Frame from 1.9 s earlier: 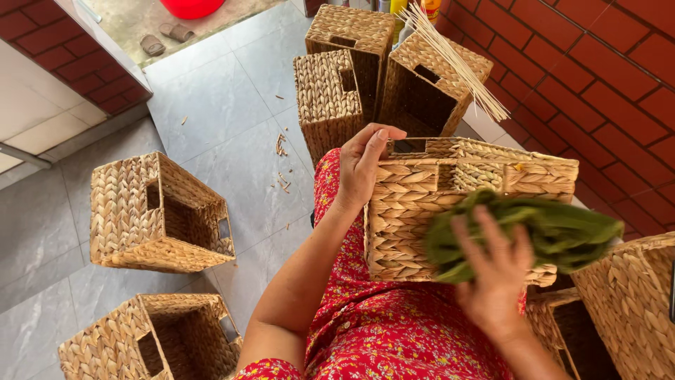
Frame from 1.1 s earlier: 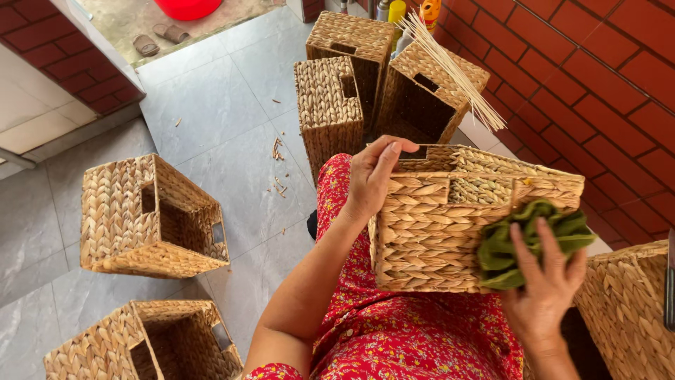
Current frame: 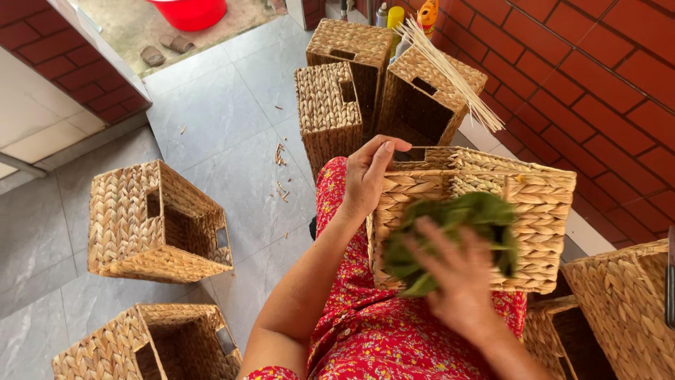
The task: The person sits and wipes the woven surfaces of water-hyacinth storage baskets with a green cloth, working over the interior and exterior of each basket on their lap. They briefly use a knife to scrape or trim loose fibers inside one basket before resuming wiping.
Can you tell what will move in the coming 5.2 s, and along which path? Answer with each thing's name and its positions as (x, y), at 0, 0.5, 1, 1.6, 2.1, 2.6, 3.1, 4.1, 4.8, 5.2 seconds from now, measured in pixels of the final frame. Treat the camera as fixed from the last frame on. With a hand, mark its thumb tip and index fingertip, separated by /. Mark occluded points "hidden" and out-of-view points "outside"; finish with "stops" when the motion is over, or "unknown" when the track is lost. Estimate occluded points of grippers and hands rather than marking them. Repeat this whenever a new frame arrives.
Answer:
rectangular woven water-hyacinth basket: (471, 220) (474, 220) (467, 220) (470, 218) (474, 220) (467, 222) (438, 226) (447, 196) (430, 180) (432, 182)
green cloth: (451, 241) (518, 252) (402, 246) (529, 234) (455, 227) (578, 230) (556, 256) (572, 245) (429, 173) (547, 161)
left hand: (391, 143)/(406, 147) (396, 147)/(411, 151) (386, 142)/(402, 146) (395, 147)/(410, 151) (399, 149)/(411, 152) (513, 185)/(497, 178) (492, 165)/(487, 164) (355, 145)/(359, 151) (332, 149)/(335, 158) (337, 151)/(341, 160)
right hand: (438, 282)/(409, 238) (502, 282)/(480, 253) (396, 303)/(359, 266) (491, 270)/(491, 225) (442, 272)/(426, 235) (572, 250)/(585, 231) (550, 257)/(547, 244) (582, 241)/(591, 231) (416, 201)/(414, 172) (544, 173)/(557, 154)

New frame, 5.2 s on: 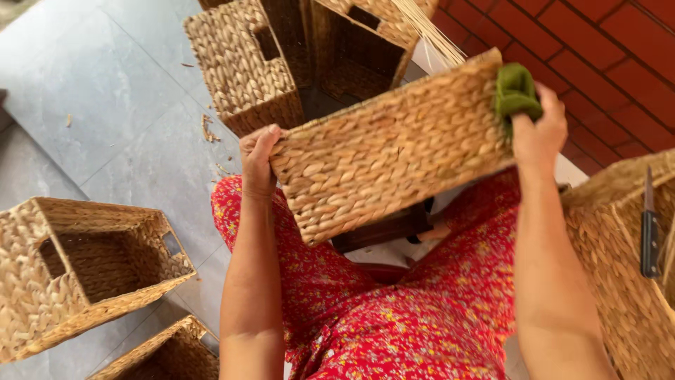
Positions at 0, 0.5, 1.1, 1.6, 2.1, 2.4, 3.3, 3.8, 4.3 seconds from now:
rectangular woven water-hyacinth basket: (392, 146) (408, 174) (408, 170) (408, 170) (408, 169) (411, 168) (405, 173) stops
green cloth: (517, 95) (508, 152) (360, 145) (427, 153) (401, 183) (489, 165) (481, 135) (314, 148) (466, 120)
left hand: (271, 129)/(279, 140) (295, 121)/(309, 128) (292, 119)/(306, 123) (297, 116)/(310, 120) (291, 115)/(305, 120) (298, 113)/(312, 119) (294, 116)/(309, 121) (280, 118)/(292, 124) (290, 117)/(305, 122)
right hand: (513, 110)/(528, 85) (495, 173)/(503, 147) (355, 183)/(338, 150) (411, 187)/(407, 158) (405, 226)/(382, 187) (469, 191)/(465, 159) (467, 163)/(465, 125) (329, 173)/(303, 146) (441, 152)/(442, 118)

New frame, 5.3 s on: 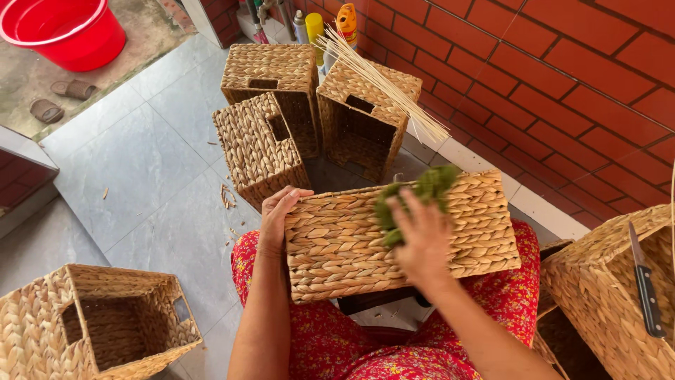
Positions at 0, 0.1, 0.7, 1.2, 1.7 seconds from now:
green cloth: (415, 204) (358, 216) (489, 201) (309, 239) (505, 242)
left hand: (296, 194)/(309, 196) (292, 193)/(305, 195) (297, 199)/(309, 200) (287, 199)/(295, 203) (297, 201)/(309, 203)
right hand: (398, 231)/(393, 200) (345, 258)/(334, 223) (482, 224)/(473, 196) (312, 294)/(290, 259) (488, 265)/(484, 240)

